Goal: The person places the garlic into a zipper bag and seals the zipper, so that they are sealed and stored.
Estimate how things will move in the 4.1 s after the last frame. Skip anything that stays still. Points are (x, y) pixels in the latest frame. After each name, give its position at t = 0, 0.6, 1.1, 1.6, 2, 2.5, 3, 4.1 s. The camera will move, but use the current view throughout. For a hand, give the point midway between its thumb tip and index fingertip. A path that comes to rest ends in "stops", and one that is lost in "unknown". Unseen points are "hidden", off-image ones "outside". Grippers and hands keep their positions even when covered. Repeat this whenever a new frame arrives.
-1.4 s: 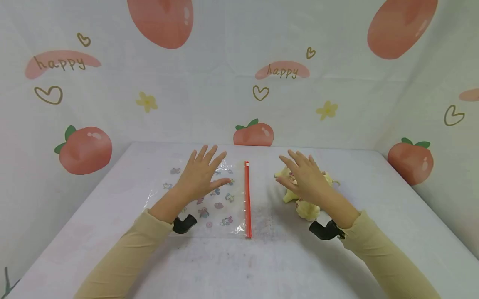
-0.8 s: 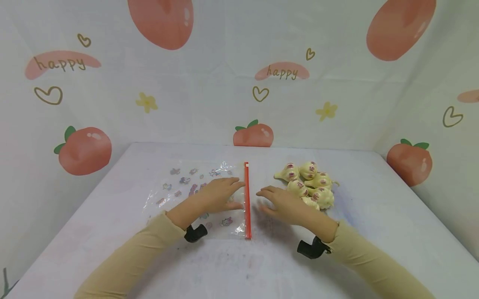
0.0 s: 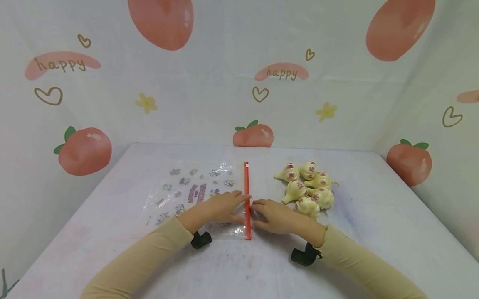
left hand: (246, 212) (246, 212) (245, 210) (245, 211) (243, 213) (242, 209) (238, 203) (229, 190)

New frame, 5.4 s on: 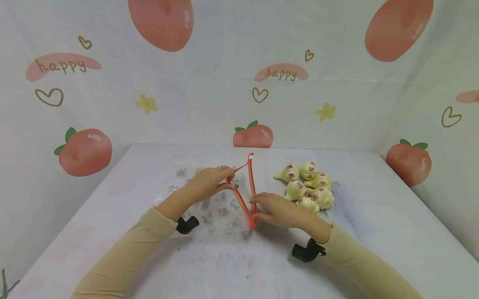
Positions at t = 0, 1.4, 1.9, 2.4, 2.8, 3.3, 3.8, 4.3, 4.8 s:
garlic bulb with purple marks: (307, 207) (307, 207) (306, 209) (307, 209) (306, 209) (305, 205) (301, 196) (293, 191) (284, 189)
right hand: (250, 212) (301, 201) (301, 207) (302, 209) (301, 208) (301, 203) (299, 195) (292, 188) (283, 187)

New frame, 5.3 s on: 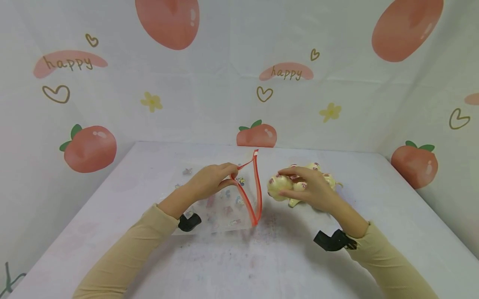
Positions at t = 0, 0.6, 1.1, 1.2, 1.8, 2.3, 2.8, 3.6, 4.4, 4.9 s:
garlic bulb with purple marks: (280, 188) (271, 189) (263, 191) (262, 191) (259, 194) (255, 196) (254, 198) (252, 201) (234, 203) (234, 203)
right hand: (278, 186) (268, 187) (260, 189) (259, 190) (254, 192) (252, 193) (250, 196) (250, 196) (267, 187) (286, 183)

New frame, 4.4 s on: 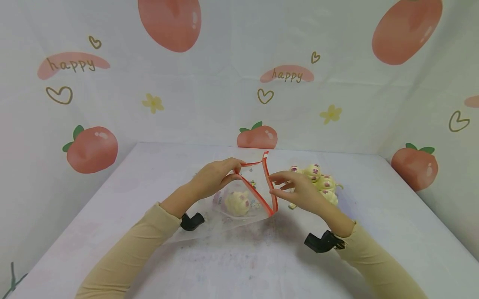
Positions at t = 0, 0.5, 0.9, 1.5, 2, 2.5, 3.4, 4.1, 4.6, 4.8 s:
right hand: (268, 188) (287, 184) (299, 183) (314, 184) (323, 187) (322, 194) (319, 199) (320, 201) (322, 197) (322, 194)

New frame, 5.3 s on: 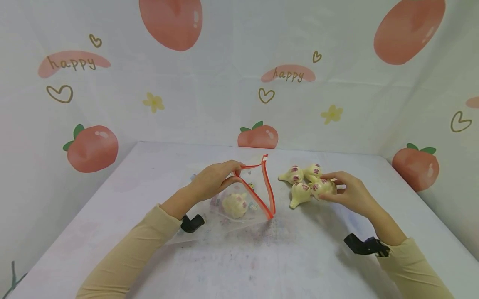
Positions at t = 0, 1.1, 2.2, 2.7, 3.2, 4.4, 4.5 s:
garlic bulb with purple marks: (323, 189) (312, 182) (301, 180) (297, 180) (292, 182) (278, 187) (277, 188)
right hand: (320, 189) (310, 182) (299, 181) (295, 182) (289, 183) (275, 188) (274, 189)

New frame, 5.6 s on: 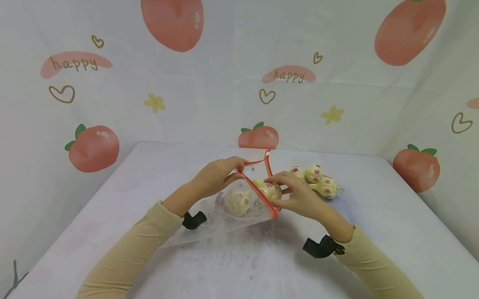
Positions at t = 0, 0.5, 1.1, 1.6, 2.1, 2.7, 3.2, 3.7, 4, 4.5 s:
garlic bulb with purple marks: (268, 193) (265, 194) (263, 196) (262, 197) (257, 203) stops
right hand: (265, 194) (262, 195) (260, 196) (259, 196) (260, 196) (264, 193) (273, 190) (281, 188) (287, 187) (292, 185)

